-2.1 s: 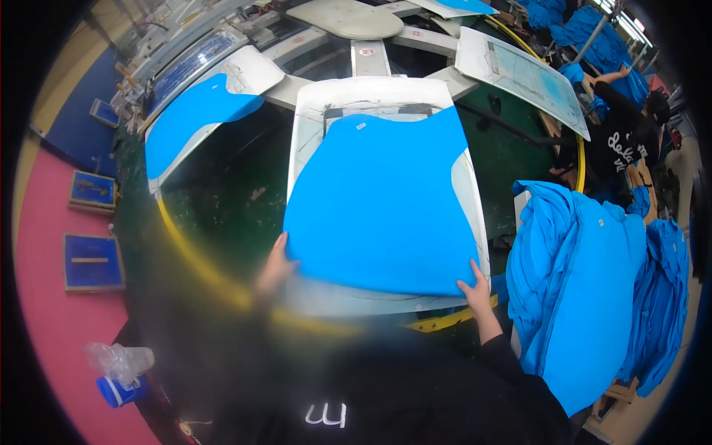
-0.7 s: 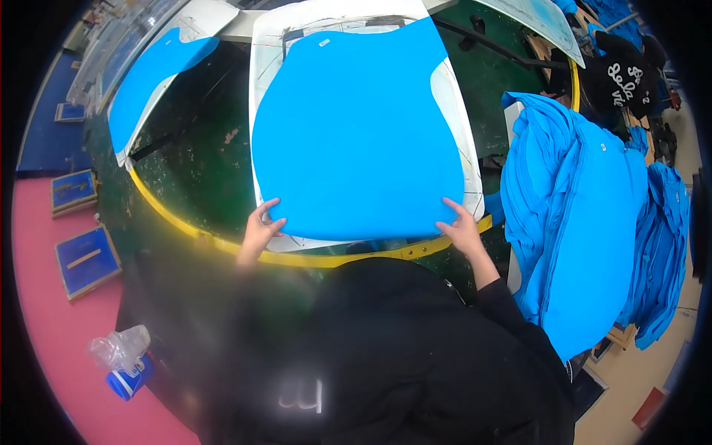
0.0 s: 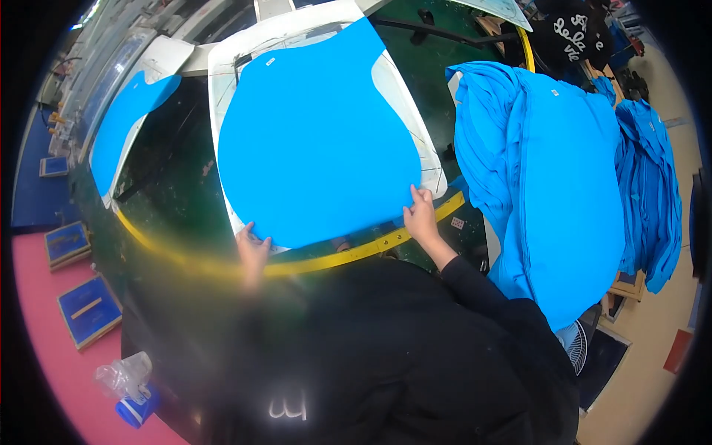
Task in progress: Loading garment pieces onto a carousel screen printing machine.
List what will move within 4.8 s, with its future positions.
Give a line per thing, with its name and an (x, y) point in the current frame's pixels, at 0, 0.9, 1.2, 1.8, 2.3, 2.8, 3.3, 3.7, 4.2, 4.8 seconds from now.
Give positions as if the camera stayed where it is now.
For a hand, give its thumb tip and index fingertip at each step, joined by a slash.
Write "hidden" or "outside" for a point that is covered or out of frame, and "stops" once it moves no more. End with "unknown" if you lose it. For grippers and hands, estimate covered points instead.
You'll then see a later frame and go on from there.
blue fabric garment panel: (315, 147) (125, 118) stops
blue fabric garment panel: (565, 191) (559, 210) (570, 225) (540, 202) (481, 109) (364, 14) (347, 21) (333, 107) (353, 32) outside
left hand: (265, 239)/(249, 223) (382, 218)/(363, 186) (498, 251)/(502, 224) (469, 224)/(464, 211) (172, 55)/(172, 37) outside (238, 14)/(229, 3) (254, 146)/(244, 129) (269, 18)/(254, 2) outside
right hand: (407, 209)/(413, 187) (542, 239)/(540, 236) (576, 224)/(571, 222) (601, 211)/(616, 212) (647, 139)/(638, 123) outside (474, 20)/(476, 5) (430, 135)/(428, 118) (455, 32)/(453, 21) outside

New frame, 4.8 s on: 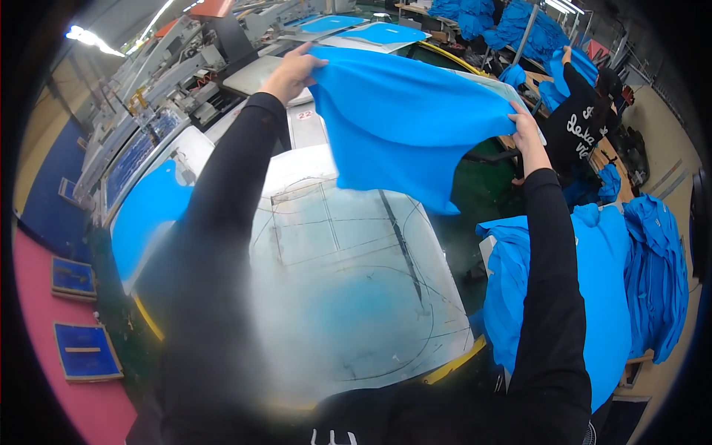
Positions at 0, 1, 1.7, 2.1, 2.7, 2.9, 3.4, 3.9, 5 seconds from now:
blue fabric garment panel: (400, 122) (339, 232) (342, 271) (343, 284) (347, 285) (348, 287) (345, 293) (345, 292) (336, 300)
left hand: (327, 62)/(311, 45) (252, 264)/(244, 227) (286, 329)/(263, 310) (294, 354)/(265, 335) unknown
right hand: (508, 115)/(509, 101) (447, 259)/(457, 235) (428, 309)/(438, 286) (436, 328)/(446, 299) (440, 341)/(451, 311) (442, 341)/(453, 312) (440, 345)/(451, 316) (432, 353)/(434, 341) (318, 223)/(318, 220)

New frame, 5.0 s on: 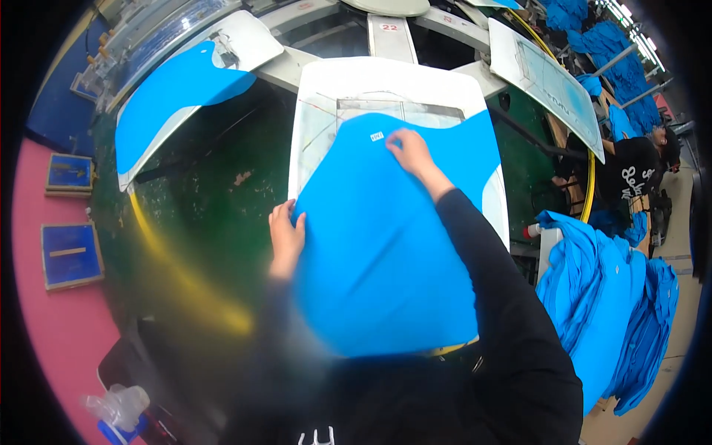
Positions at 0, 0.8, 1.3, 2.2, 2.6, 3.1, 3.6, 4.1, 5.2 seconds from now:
blue fabric garment panel: (387, 239) (387, 236) (164, 98) stops
blue fabric garment panel: (610, 317) (610, 317) (610, 317) (572, 358) (573, 370) (556, 351) (549, 337) (458, 139) (413, 199)
left hand: (303, 216)/(294, 202) (301, 200)/(287, 187) (305, 229)/(272, 209) (437, 377)/(449, 354) (548, 408)/(557, 388) (527, 362)/(522, 351) outside/(614, 416) outside (307, 220)/(299, 179)
right hand: (388, 146)/(388, 143) (361, 116)/(367, 100) (389, 236)/(384, 214) (555, 385)/(557, 384) (596, 393)/(593, 386) (599, 373)/(606, 377) (659, 361)/(658, 351) (646, 136)/(639, 130) (508, 254)/(516, 227)

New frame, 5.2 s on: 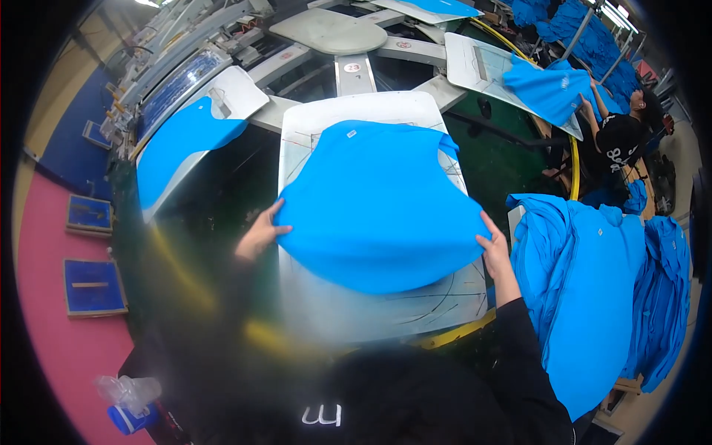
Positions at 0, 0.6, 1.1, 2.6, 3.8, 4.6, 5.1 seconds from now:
blue fabric garment panel: (378, 206) (368, 226) (371, 230) (379, 252) (378, 254) (162, 174) (162, 174)
blue fabric garment panel: (593, 306) (593, 306) (593, 306) (593, 306) (593, 306) (572, 331) (555, 333)
left hand: (291, 232)/(284, 202) (297, 276)/(283, 246) (292, 276)/(277, 246) (307, 294)/(299, 283) (324, 319)/(296, 299) (430, 342)/(425, 313) (504, 363)/(503, 345)
right hand: (475, 240)/(480, 215) (467, 288)/(471, 265) (461, 300)/(466, 277) (447, 316)/(450, 300) (521, 355)/(525, 347) (614, 331)/(613, 328) (583, 346)/(586, 339)

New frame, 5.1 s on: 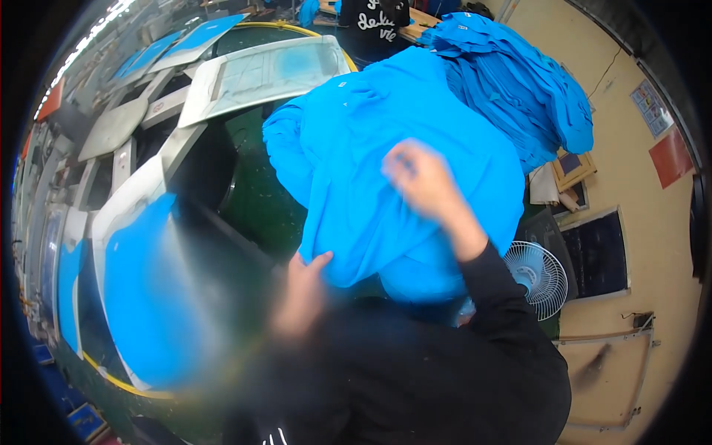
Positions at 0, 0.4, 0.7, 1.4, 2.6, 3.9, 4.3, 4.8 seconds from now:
blue fabric garment panel: (384, 189) (347, 188) (236, 184) (151, 120) (207, 242) (213, 248) stops
left hand: (327, 251)/(324, 238) (234, 274)/(234, 247) (73, 264)/(74, 249) (69, 150)/(66, 146) (190, 313)/(177, 305) (224, 334)/(194, 331) (228, 340)/(198, 336) (230, 341)/(200, 337)
right hand: (390, 169)/(391, 162) (463, 119)/(450, 115) (442, 53)/(426, 41) (228, 13)/(228, 6) (289, 214)/(279, 207) (306, 236)/(298, 213) (310, 242)/(301, 219) (312, 245)/(302, 222)

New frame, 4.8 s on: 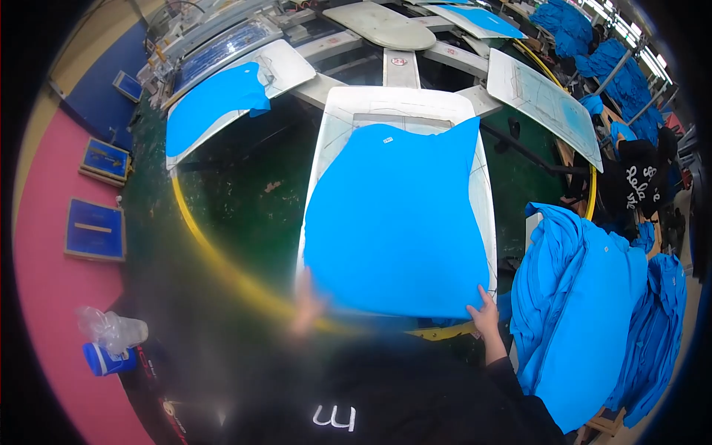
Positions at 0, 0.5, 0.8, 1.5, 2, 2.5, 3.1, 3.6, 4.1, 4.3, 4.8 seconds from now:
blue fabric garment panel: (592, 325) (592, 325) (592, 325) (592, 325) (592, 325) (592, 325) (592, 325) (592, 325) (592, 325) (573, 346) (577, 363)
left hand: (324, 294)/(305, 267) (333, 299)/(318, 279) (323, 300)/(313, 280) (364, 233)/(362, 205) (356, 189)/(356, 163) (377, 170)/(375, 145) unknown
right hand: (467, 310)/(479, 287) (458, 312)/(463, 298) (458, 316)/(465, 299) (445, 245)/(446, 233) (440, 177)/(436, 163) (484, 153)/(491, 152) (496, 156)/(499, 157) (471, 198)/(474, 193) (541, 361)/(547, 361) (543, 356)/(546, 353) (560, 361)/(554, 351)

